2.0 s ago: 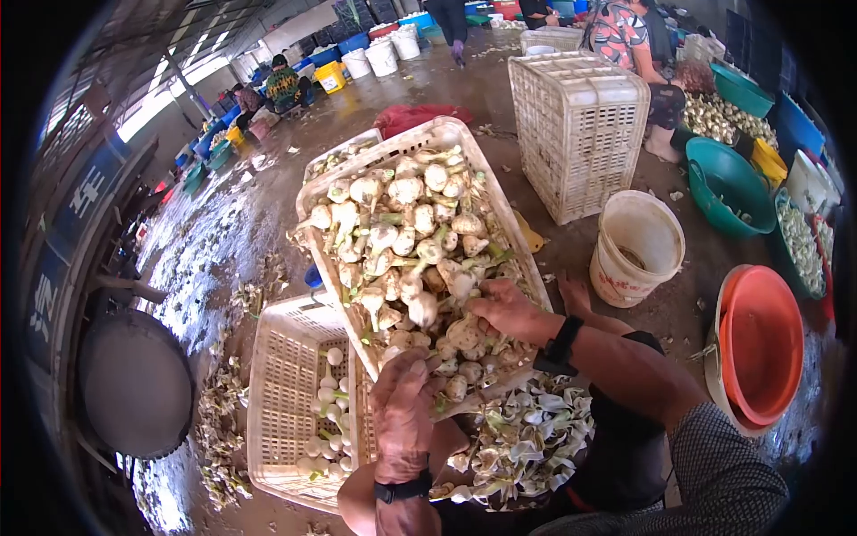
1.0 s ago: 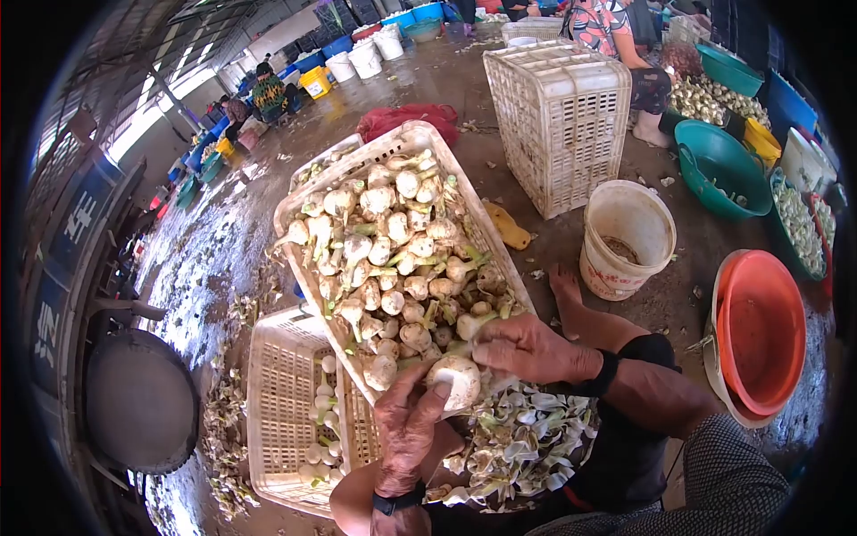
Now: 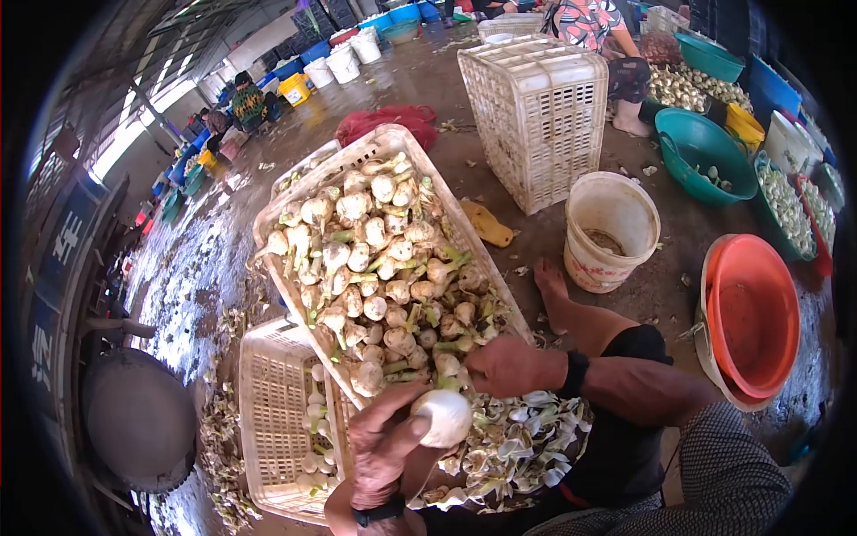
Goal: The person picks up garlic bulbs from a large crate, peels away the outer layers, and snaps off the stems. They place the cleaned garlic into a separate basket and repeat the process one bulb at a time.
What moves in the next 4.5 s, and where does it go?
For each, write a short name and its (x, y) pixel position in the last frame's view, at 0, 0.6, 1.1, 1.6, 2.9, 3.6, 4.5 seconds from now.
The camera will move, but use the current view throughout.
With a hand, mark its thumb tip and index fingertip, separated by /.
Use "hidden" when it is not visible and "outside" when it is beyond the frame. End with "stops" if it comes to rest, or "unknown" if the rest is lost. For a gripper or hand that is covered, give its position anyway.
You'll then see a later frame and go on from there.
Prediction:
large garlic bulb with green stem: (441, 417) (424, 436) (432, 427) (440, 409) (445, 400) (392, 398) hidden
left hand: (431, 424)/(421, 389) (384, 436)/(404, 402) (401, 418)/(420, 390) (452, 419)/(441, 374) (470, 409)/(452, 382) (343, 391)/(348, 380) (309, 433)/(317, 409)
right hand: (477, 383)/(483, 376) (468, 399)/(469, 409) (476, 398)/(485, 414) (476, 380)/(485, 401) (460, 395)/(471, 396) (470, 341)/(456, 366) (436, 356)/(439, 348)

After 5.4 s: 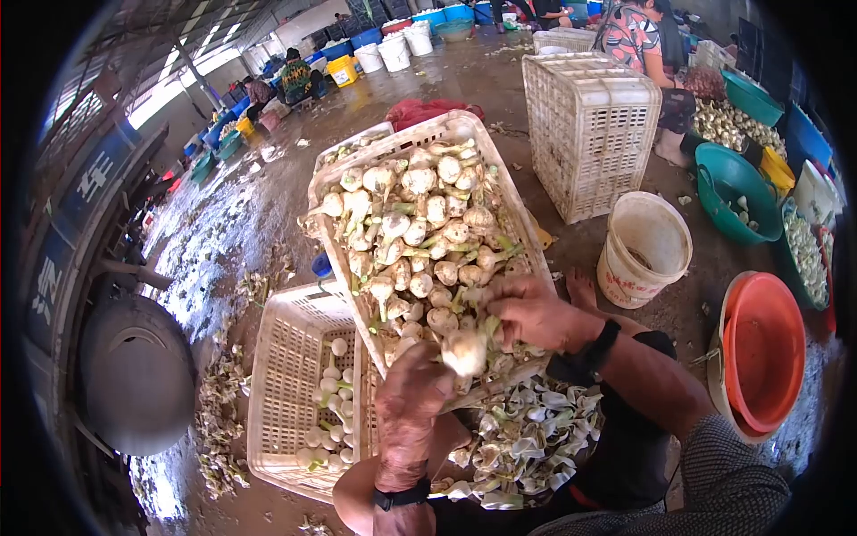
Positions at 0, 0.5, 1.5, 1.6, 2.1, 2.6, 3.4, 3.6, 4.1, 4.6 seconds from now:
small garlic bulb with green stem: (465, 352) (480, 361) (487, 367) (487, 367) (484, 365) (445, 371) (483, 373) (489, 377) (497, 392) (486, 389)
left hand: (450, 382)/(428, 351) (471, 372)/(456, 345) (490, 381)/(478, 357) (490, 383)/(478, 359) (500, 384)/(476, 351) (453, 390)/(431, 337) (486, 388)/(479, 342) (510, 380)/(490, 352) (507, 422)/(501, 355) (503, 413)/(492, 362)
right hand: (490, 307)/(480, 305) (509, 347)/(509, 351) (513, 370)/(517, 362) (513, 371)/(516, 363) (515, 368)/(516, 367) (521, 417)/(523, 409) (525, 366)/(526, 387) (519, 366)/(517, 363) (517, 377)/(531, 371) (517, 390)/(517, 409)

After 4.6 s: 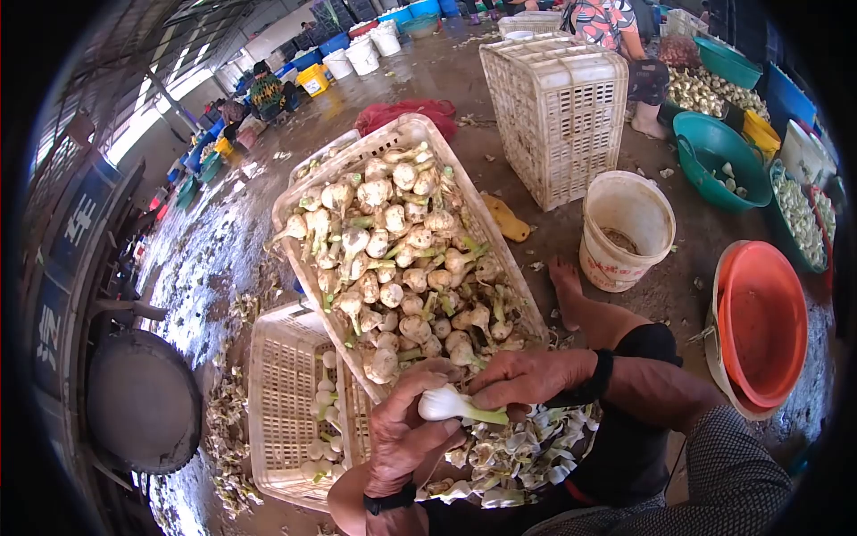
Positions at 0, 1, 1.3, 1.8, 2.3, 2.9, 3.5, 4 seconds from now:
small garlic bulb with green stem: (443, 403) (445, 396) (420, 386) (444, 368) hidden hidden hidden hidden
left hand: (461, 426)/(443, 378) (452, 421)/(450, 369) (435, 412)/(415, 358) (458, 386)/(423, 350) (318, 388)/(323, 354) (365, 377)/(374, 352) (393, 371)/(397, 346) (420, 382)/(394, 345)
right hand: (475, 403)/(481, 419) (501, 353)/(485, 371) (493, 425)/(502, 415) (482, 383)/(482, 395) (509, 312)/(510, 313) (413, 342)/(411, 341) (423, 329)/(423, 323) (433, 335)/(423, 335)

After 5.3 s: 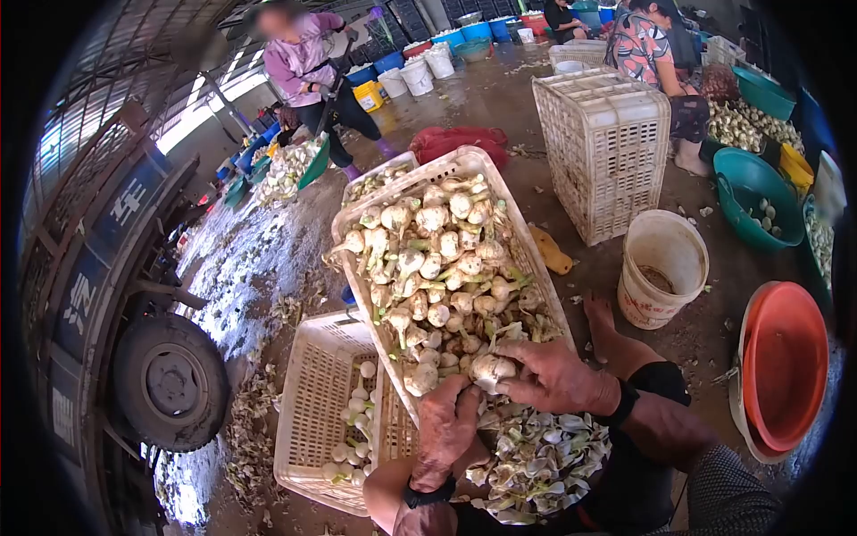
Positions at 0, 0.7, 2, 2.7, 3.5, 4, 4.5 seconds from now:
plump garlic bulb with long stem: (493, 371) (497, 367) (561, 325) (537, 365) (496, 345) (502, 348) (488, 377)
left hand: (475, 391)/(475, 390) (480, 387)/(480, 390) (461, 402)/(456, 399) (511, 407)/(510, 395) (495, 395)/(498, 385) (497, 402)/(501, 389) (429, 383)/(433, 376)
right hand: (506, 392)/(498, 350) (511, 379)/(506, 344) (584, 302)/(542, 318) (551, 337)/(523, 366) (511, 386)/(501, 392) (506, 397)/(504, 395) (521, 408)/(518, 419)

